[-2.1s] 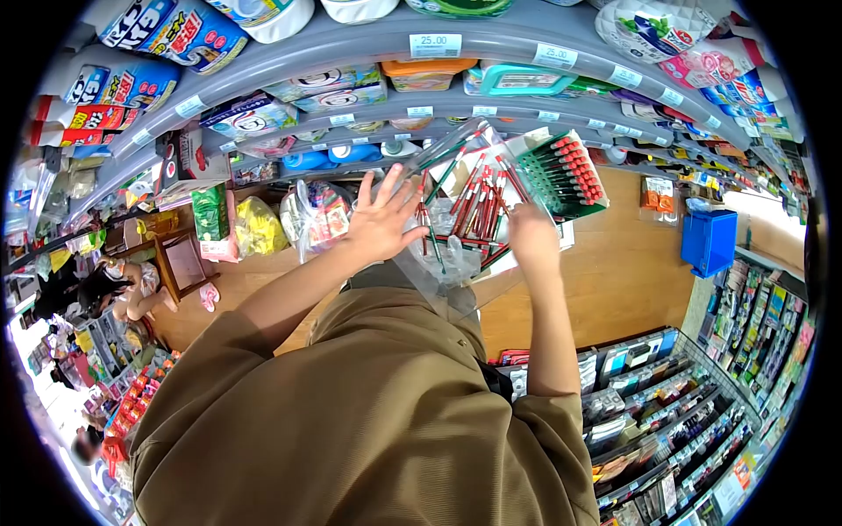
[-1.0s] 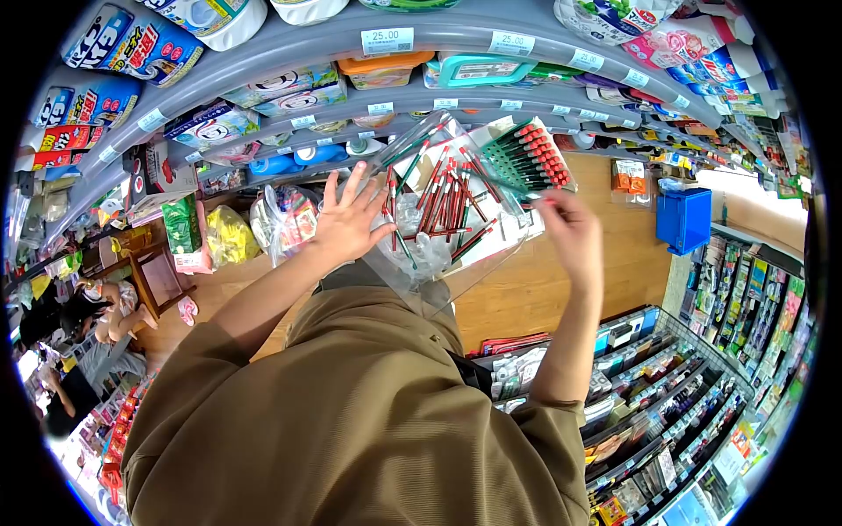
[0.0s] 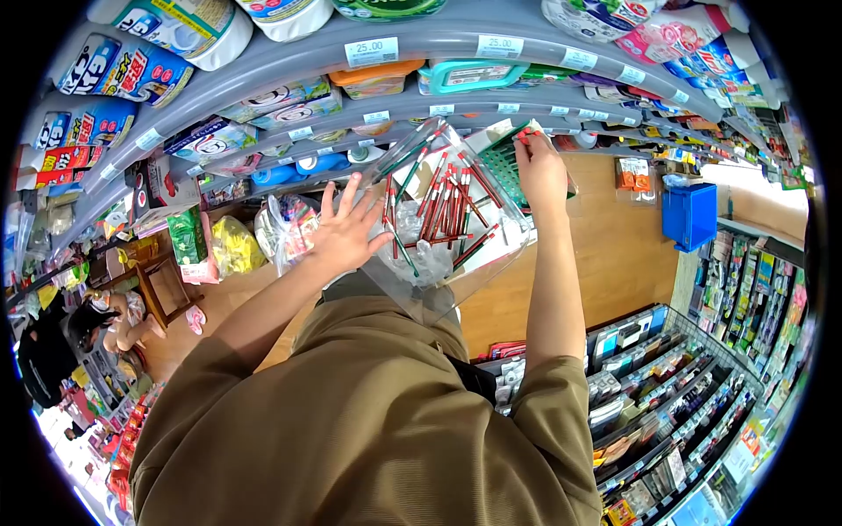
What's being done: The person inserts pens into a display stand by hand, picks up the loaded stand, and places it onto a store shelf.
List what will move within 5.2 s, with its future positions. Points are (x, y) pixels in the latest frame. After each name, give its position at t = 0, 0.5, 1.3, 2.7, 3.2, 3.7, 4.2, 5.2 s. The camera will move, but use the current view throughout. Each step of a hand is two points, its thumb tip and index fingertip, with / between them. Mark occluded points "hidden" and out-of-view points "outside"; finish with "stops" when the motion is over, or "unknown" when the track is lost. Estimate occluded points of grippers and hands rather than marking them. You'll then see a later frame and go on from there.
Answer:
green pencil with red tip: (517, 153) (500, 158) (504, 153) hidden hidden hidden hidden hidden
green pencil with red tip: (410, 172) (410, 172) (410, 172) (415, 179) (514, 173) (526, 164) (517, 154) (521, 152)
right hand: (518, 140)/(526, 146) (503, 150)/(512, 152) (505, 140)/(515, 152) (431, 160)/(431, 149) (533, 195)/(536, 189) (526, 159)/(527, 160) (516, 156)/(519, 161) (519, 168)/(526, 144)

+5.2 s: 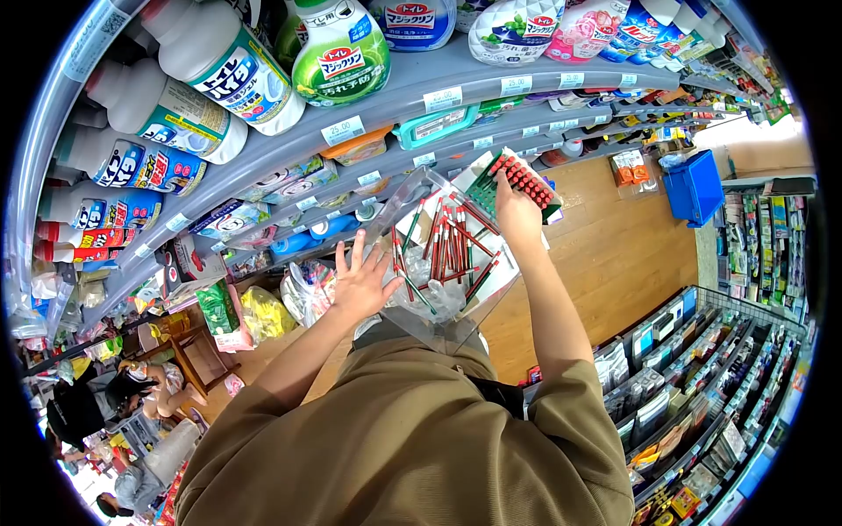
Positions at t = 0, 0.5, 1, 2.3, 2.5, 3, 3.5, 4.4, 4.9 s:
green pencil with red tip: (410, 229) (410, 229) (409, 232) (505, 198) (497, 192) (498, 194) (494, 188) (494, 188) hidden
right hand: (502, 195)/(504, 171) (497, 196)/(500, 172) (422, 218)/(422, 210) (510, 187)/(515, 185) (507, 186)/(511, 183) (509, 190)/(513, 190) (499, 186)/(505, 181) (504, 202)/(506, 177) (467, 259)/(469, 259)

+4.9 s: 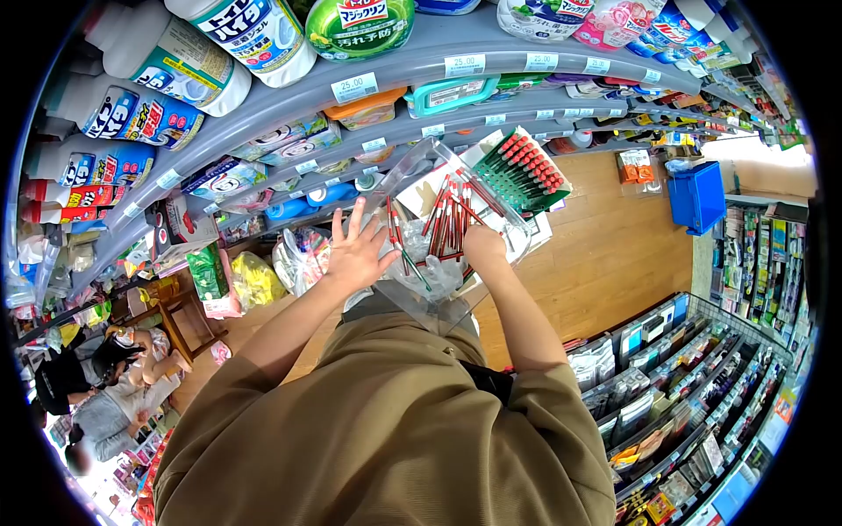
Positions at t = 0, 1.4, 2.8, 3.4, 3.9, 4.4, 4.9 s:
green pencil with red tip: (476, 262) (516, 171) (500, 176) (503, 176) (503, 173) hidden hidden
green pencil with red tip: (416, 270) (416, 270) (416, 270) (417, 269) (412, 249) (445, 220) (447, 227)
left hand: (398, 255)/(384, 229) (399, 254)/(386, 229) (393, 253)/(386, 230) (398, 244)/(402, 237) (401, 242)/(400, 242) (428, 224)/(424, 216) (438, 234)/(436, 224)
right hand: (468, 237)/(470, 237) (525, 164)/(532, 165) (506, 164)/(514, 178) (505, 167)/(513, 180) (502, 169)/(510, 180) (526, 180)/(525, 160) (525, 186)/(527, 162)

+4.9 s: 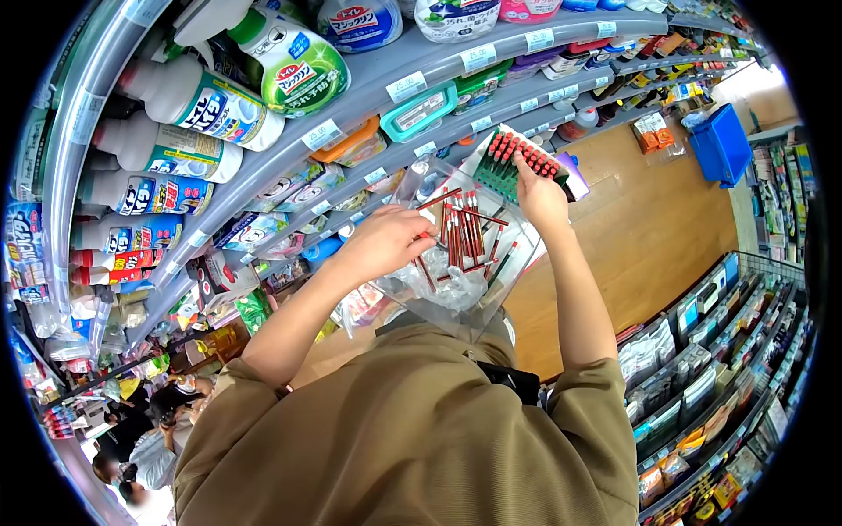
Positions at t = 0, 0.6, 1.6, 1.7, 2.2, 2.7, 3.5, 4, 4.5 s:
green pencil with red tip: (429, 237) (485, 178) (456, 186) (457, 185) (499, 168) (518, 178) stops
left hand: (432, 245)/(429, 236) (484, 185)/(485, 174) (450, 189)/(453, 180) (449, 191)/(451, 182) (479, 183)/(479, 171) (476, 203)/(477, 173) (397, 259)/(384, 227) stops
right hand: (521, 180)/(517, 156) (525, 174)/(517, 161) (523, 175)/(517, 161) (519, 181)/(513, 166) (520, 174)/(523, 148) (523, 178)/(529, 179) (517, 176)/(525, 176) (523, 178)/(525, 161) (526, 194)/(521, 164)

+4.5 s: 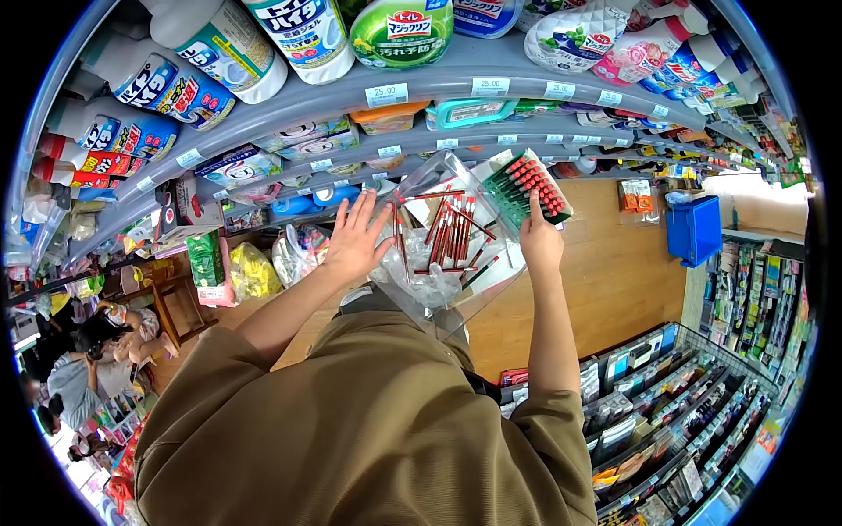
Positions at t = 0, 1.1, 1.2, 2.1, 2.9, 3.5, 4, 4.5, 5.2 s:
green pencil with red tip: (479, 272) (474, 278) (475, 278) (473, 283) (515, 236) (541, 207) (535, 202) (532, 200) hidden
right hand: (529, 219)/(533, 190) (480, 264)/(481, 263) (481, 262)/(484, 260) (474, 276)/(476, 272) (517, 242)/(520, 229) (551, 197)/(555, 183) (544, 195)/(548, 182) (541, 195)/(543, 186) (531, 199)/(543, 202)

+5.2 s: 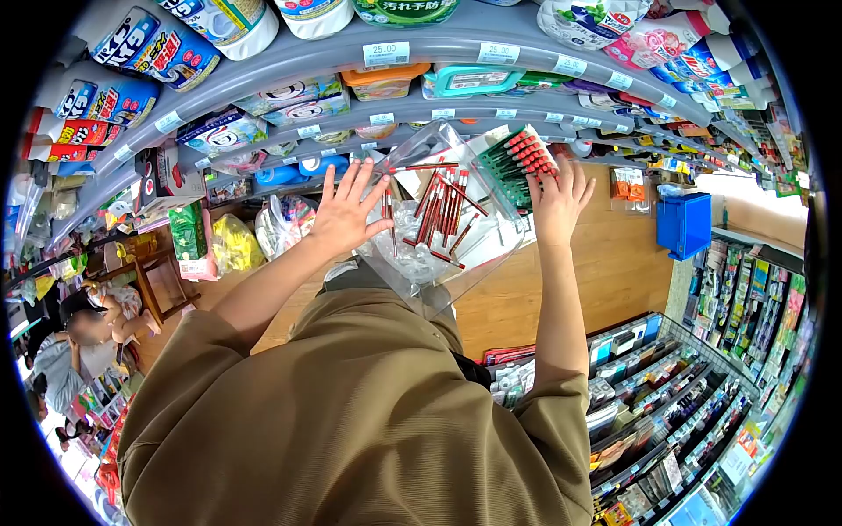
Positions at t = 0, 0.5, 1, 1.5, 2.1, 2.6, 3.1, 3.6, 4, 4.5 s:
right hand: (529, 176)/(542, 180) (539, 175)/(552, 177) (542, 172)/(553, 178) (542, 175)/(554, 184) (539, 169)/(551, 175) (535, 169)/(547, 175) (534, 168)/(547, 174) (532, 168)/(544, 175) (528, 170)/(544, 178) (515, 187)/(541, 167)

